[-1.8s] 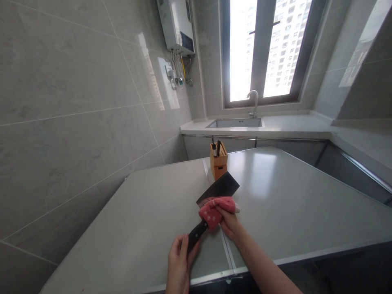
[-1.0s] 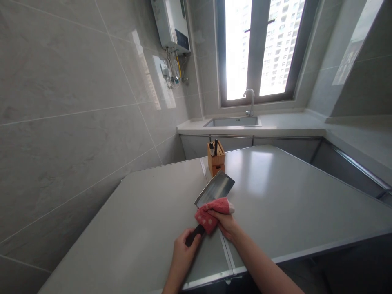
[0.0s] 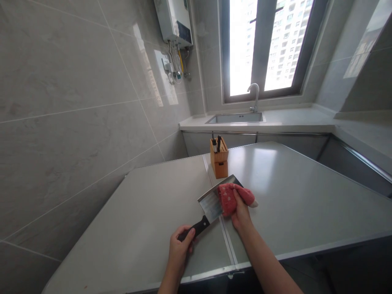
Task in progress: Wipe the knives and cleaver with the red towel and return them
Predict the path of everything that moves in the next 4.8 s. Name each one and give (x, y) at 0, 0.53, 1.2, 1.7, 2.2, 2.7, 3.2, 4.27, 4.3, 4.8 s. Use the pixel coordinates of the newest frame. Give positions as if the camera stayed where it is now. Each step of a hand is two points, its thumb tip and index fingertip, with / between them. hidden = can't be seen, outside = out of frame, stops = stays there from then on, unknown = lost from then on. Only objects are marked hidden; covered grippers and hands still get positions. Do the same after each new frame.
steel cleaver with black handle: (215, 203) (214, 205) (213, 194) (212, 194) (215, 204) (217, 208) (210, 198) (210, 181) (211, 181) (217, 187)
red patterned towel: (233, 198) (239, 196) (219, 206) (215, 214) (232, 199) (246, 197) (229, 199) (210, 203) (209, 203) (215, 206)
left hand: (194, 228)/(195, 231) (194, 228)/(194, 230) (196, 228)/(196, 230) (202, 233)/(203, 231) (203, 235)/(204, 236) (203, 236)/(204, 239) (199, 231)/(200, 231) (200, 218)/(200, 215) (200, 218)/(200, 216) (201, 221)/(199, 216)
right hand: (234, 189)/(233, 188) (244, 188)/(239, 187) (215, 205)/(215, 201) (212, 214)/(211, 207) (233, 189)/(231, 188) (249, 189)/(245, 188) (230, 190)/(228, 190) (205, 204)/(204, 197) (205, 204)/(204, 198) (211, 213)/(204, 198)

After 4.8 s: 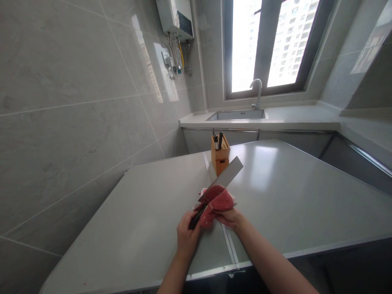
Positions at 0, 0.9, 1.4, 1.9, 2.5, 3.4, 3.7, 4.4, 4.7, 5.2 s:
red patterned towel: (216, 205) (214, 208) (215, 208) (213, 207) (209, 205) stops

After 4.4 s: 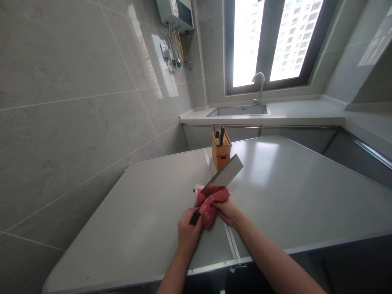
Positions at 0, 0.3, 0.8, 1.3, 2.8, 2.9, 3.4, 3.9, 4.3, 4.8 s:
steel cleaver with black handle: (219, 179) (218, 178) (216, 178) (214, 177) (218, 171) (221, 170) (222, 168) (221, 168) (222, 167) (220, 165)
red patterned towel: (211, 203) (210, 203) (210, 203) (209, 203) (213, 198) (214, 197) (216, 195) (215, 195) (213, 197) (212, 200)
right hand: (209, 202)/(205, 193) (210, 202)/(206, 194) (209, 199)/(208, 192) (209, 200)/(208, 193) (213, 194)/(212, 189) (214, 193)/(214, 188) (217, 190)/(216, 187) (214, 192)/(213, 186) (211, 196)/(212, 189) (208, 203)/(209, 192)

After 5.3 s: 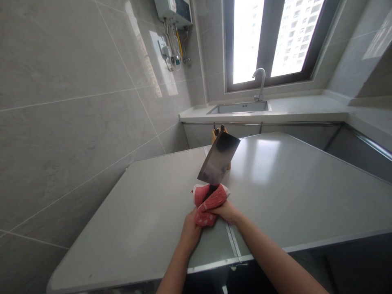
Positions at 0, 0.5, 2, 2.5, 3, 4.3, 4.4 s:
left hand: (206, 214)/(208, 207) (206, 217)/(207, 222) (205, 216)/(206, 212) (207, 216)/(209, 210) (206, 214)/(209, 213) (209, 206)/(209, 211) (210, 207)/(210, 212)

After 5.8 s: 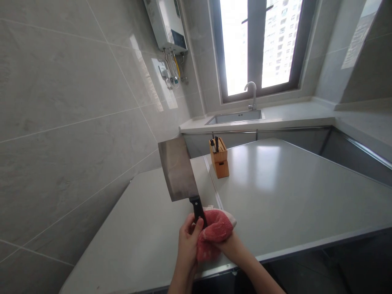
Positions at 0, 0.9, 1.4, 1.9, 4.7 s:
steel cleaver with black handle: (181, 176) (203, 117) (224, 107) (224, 117) (227, 140)
red patterned towel: (214, 231) (236, 223) hidden hidden (233, 225)
left hand: (203, 218)/(205, 212) (179, 152)/(175, 151) (205, 91)/(201, 95) (215, 96)/(212, 98) (228, 127)/(224, 131)
right hand: (203, 236)/(204, 214) (233, 223)/(235, 211) unknown

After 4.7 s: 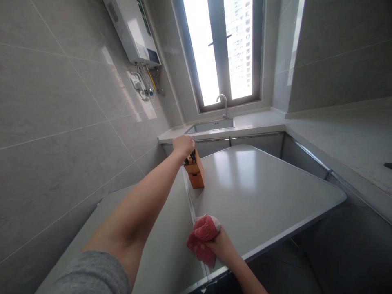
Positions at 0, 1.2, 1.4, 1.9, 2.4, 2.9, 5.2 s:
red patterned towel: (203, 237) (204, 235) (197, 241) (195, 244) (191, 247) stops
wooden knife block with knives: (195, 171) (195, 171) (195, 171) (195, 171) (195, 171) (190, 170) (239, 165)
left hand: (192, 141)/(190, 144) (187, 221)/(189, 217) (184, 240)/(189, 235) (174, 238)/(183, 232) (175, 242)/(179, 235) (175, 241)/(179, 235) (171, 243)/(180, 239)
right hand: (200, 239)/(202, 229) (198, 245)/(202, 228) (195, 252)/(195, 239) (197, 235)/(197, 221) (190, 188)/(204, 171) (182, 168)/(196, 158) unknown

